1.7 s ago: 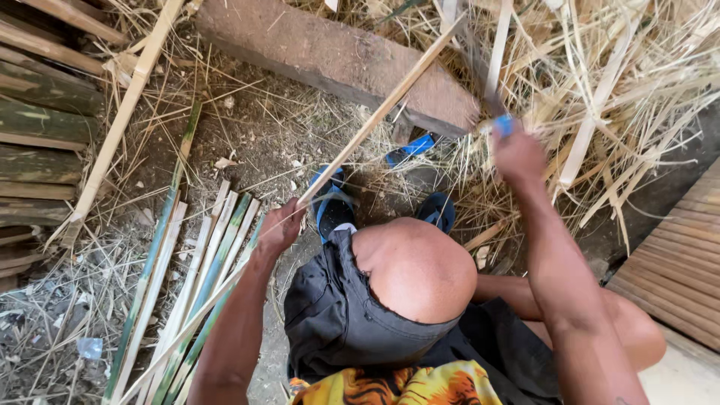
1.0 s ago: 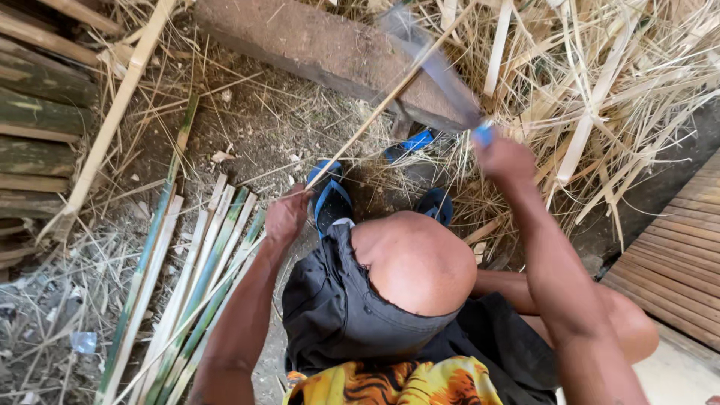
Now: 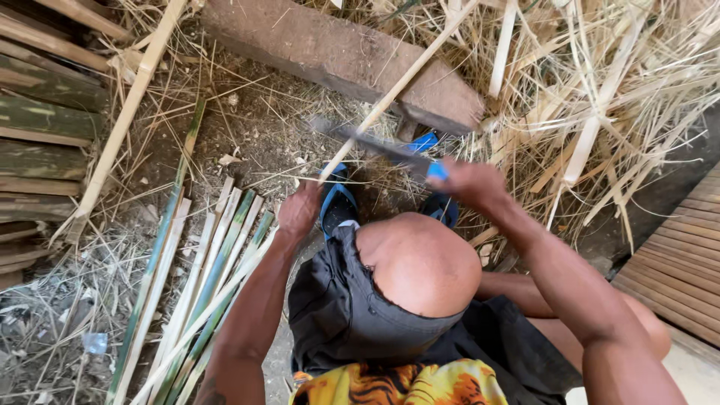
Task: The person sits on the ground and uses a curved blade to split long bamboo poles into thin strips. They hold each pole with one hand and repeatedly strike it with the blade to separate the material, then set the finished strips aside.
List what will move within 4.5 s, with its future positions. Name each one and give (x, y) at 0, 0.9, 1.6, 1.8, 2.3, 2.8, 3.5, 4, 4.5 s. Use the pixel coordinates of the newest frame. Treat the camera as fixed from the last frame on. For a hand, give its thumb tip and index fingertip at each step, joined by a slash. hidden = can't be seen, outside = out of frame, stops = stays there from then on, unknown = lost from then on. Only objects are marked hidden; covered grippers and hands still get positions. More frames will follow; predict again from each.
curved machete with blue handle: (388, 152) (501, 81) (467, 70) (491, 79) (441, 90) (433, 46) (399, 96) (408, 79) (452, 92)
long green-backed bamboo strip: (307, 197) (292, 203) (289, 203) (286, 206) (272, 218) (247, 220) (100, 194) (219, 29) (350, 79)
left hand: (320, 189)/(314, 183) (309, 192)/(303, 184) (311, 185)/(302, 192) (316, 183)/(313, 179) (321, 140)/(339, 168) (318, 148)/(307, 127) (315, 123)/(288, 83) (280, 107)/(261, 81) (332, 154)/(322, 150)
right hand: (436, 176)/(456, 177) (489, 130)/(491, 143) (483, 121)/(494, 133) (494, 130)/(500, 146) (443, 155)/(459, 154) (454, 117)/(468, 98) (435, 161)/(431, 144) (426, 157)/(439, 147) (442, 154)/(452, 152)

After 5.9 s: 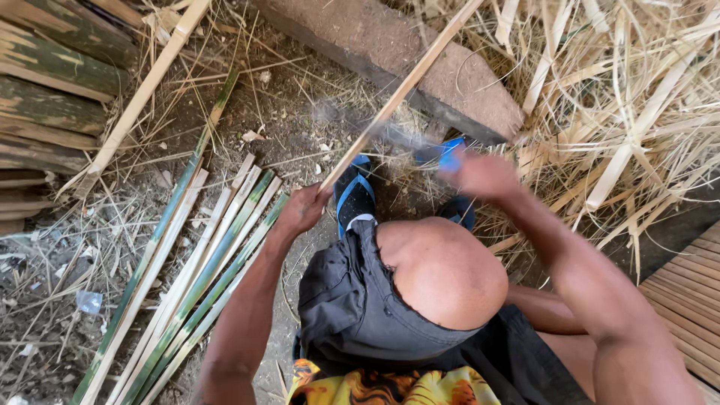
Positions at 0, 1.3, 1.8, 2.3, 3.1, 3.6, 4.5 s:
curved machete with blue handle: (396, 135) (378, 148) (475, 64) (445, 68) (399, 110) (429, 79) (397, 101)
long green-backed bamboo strip: (366, 137) (349, 141) (345, 145) (338, 153) (334, 173) (336, 158) (346, 148)
left hand: (330, 190)/(324, 203) (335, 169)/(323, 161) (315, 193)/(305, 193) (311, 193)/(307, 192) (332, 184)/(325, 189) (342, 156)/(335, 160) (375, 120)/(375, 122)
right hand: (449, 166)/(463, 168) (421, 185)/(441, 180) (487, 111)/(507, 118) (471, 122)/(482, 126) (435, 161)/(440, 157) (457, 125)/(474, 129) (433, 145)/(451, 150)

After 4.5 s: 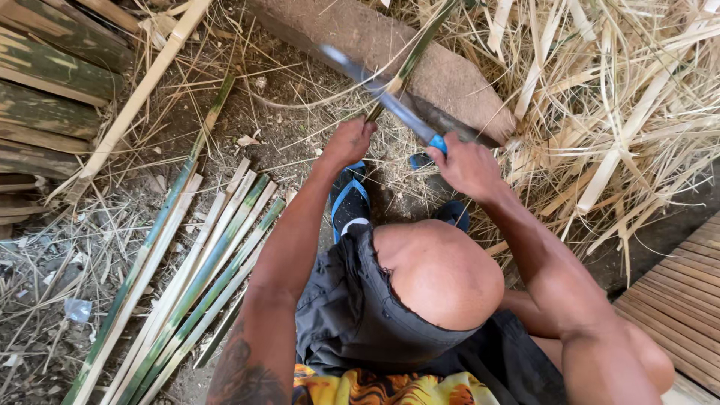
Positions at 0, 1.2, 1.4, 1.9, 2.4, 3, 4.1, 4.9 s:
curved machete with blue handle: (394, 105) (356, 180) (432, 87) (535, 56) (421, 86) (390, 122) (459, 72) (507, 59)
long green-backed bamboo strip: (343, 152) (322, 182) (315, 191) (307, 194) (318, 183) (322, 180) (322, 187) (313, 203)
left hand: (372, 124)/(372, 126) (327, 183)/(323, 192) (322, 187)/(315, 195) (318, 188)/(311, 189) (328, 178)/(323, 176) (326, 176)/(325, 170) (335, 179)/(329, 176) (329, 193)/(324, 187)
right hand: (429, 149)/(448, 154) (412, 202)/(425, 185) (457, 141)/(473, 149) (538, 101)/(544, 118) (451, 136)/(471, 141) (430, 169)/(446, 166) (478, 124)/(494, 133) (521, 105)/(532, 117)

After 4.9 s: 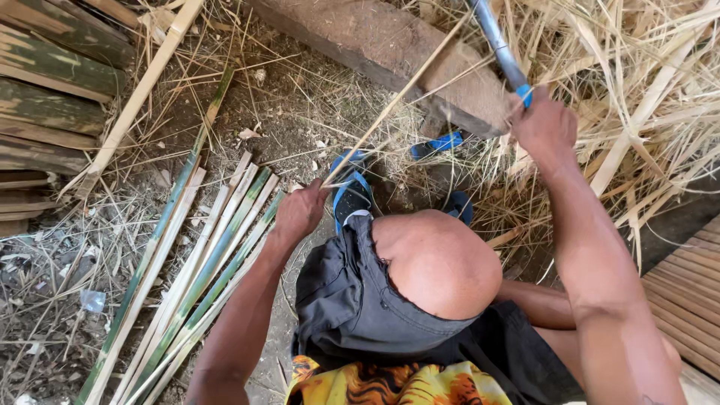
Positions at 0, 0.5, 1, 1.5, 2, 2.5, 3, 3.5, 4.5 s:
curved machete with blue handle: (502, 51) (436, 70) (549, 56) (425, 86) (553, 50) (422, 82) (472, 66) (423, 86) (378, 146)
long green-backed bamboo strip: (309, 200) (313, 194) (305, 202) (316, 193) (308, 193) (320, 192) (314, 192) (328, 172) (329, 182)
left hand: (325, 190)/(320, 185) (335, 179)/(329, 186) (315, 199)/(306, 193) (336, 182)/(325, 176) (313, 194)/(307, 190) (339, 178)/(332, 175) (319, 194)/(312, 192) (384, 122)/(378, 129) (359, 162)/(361, 159)
right hand: (516, 97)/(528, 109) (453, 130)/(461, 147) (542, 82)/(554, 102) (447, 149)/(466, 148) (547, 90)/(551, 109) (451, 135)/(465, 139) (490, 112)/(509, 119) (451, 140)/(468, 147) (430, 173)/(448, 167)

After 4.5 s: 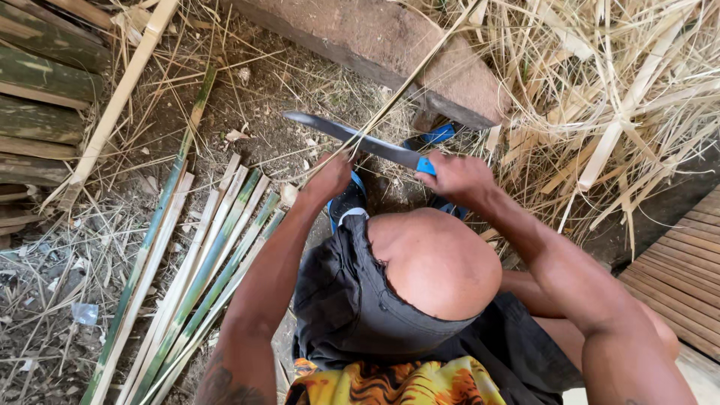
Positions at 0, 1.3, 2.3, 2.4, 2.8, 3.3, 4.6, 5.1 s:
curved machete with blue handle: (369, 143) (451, 64) (486, 58) (462, 60) (429, 77) (478, 56) (518, 42) (397, 99)
long green-backed bamboo strip: (321, 180) (312, 189) (314, 196) (313, 199) (312, 190) (315, 184) (314, 192) (298, 190)
left hand: (351, 159)/(353, 156) (316, 183)/(315, 179) (329, 187)/(327, 189) (331, 185)/(325, 187) (321, 179)/(320, 168) (329, 183)/(320, 153) (324, 186)/(321, 190) (316, 178)/(307, 174)
right hand: (422, 169)/(441, 162) (470, 117)/(493, 127) (485, 112)/(500, 118) (483, 114)/(500, 121) (455, 133)/(475, 139) (493, 108)/(510, 116) (510, 84)/(524, 98) (437, 155)/(454, 137)

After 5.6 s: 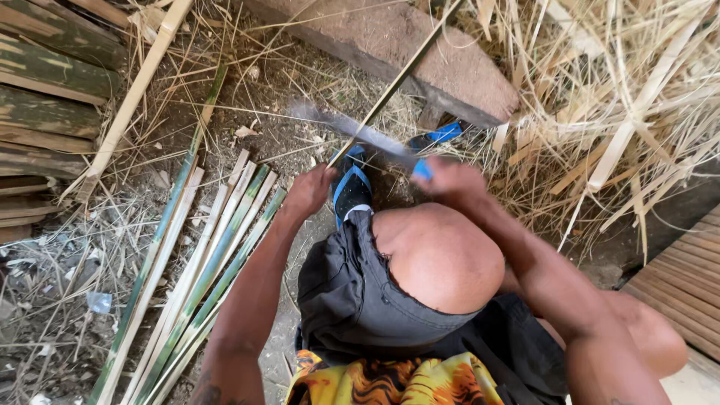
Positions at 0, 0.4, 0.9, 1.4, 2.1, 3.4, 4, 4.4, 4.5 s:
curved machete with blue handle: (371, 137) (473, 53) (393, 121) (414, 77) (367, 155) (366, 132) (513, 63) (426, 80) (468, 61)
long green-backed bamboo strip: (312, 189) (312, 182) (321, 183) (315, 185) (316, 190) (313, 191) (307, 198) (304, 200) (301, 202)
left hand: (331, 170)/(329, 174) (341, 145)/(338, 138) (353, 151)/(350, 146) (355, 156)/(352, 151) (332, 166)/(329, 163) (338, 169)/(333, 167) (323, 189)/(319, 179) (312, 198)/(308, 188) (310, 202)/(304, 191)
right hand: (418, 170)/(434, 160) (487, 101)/(500, 106) (439, 158)/(462, 154) (440, 134)/(457, 135) (415, 190)/(436, 172) (409, 176)/(426, 155) (513, 103)/(524, 120) (457, 139)/(468, 137) (484, 112)/(502, 111)

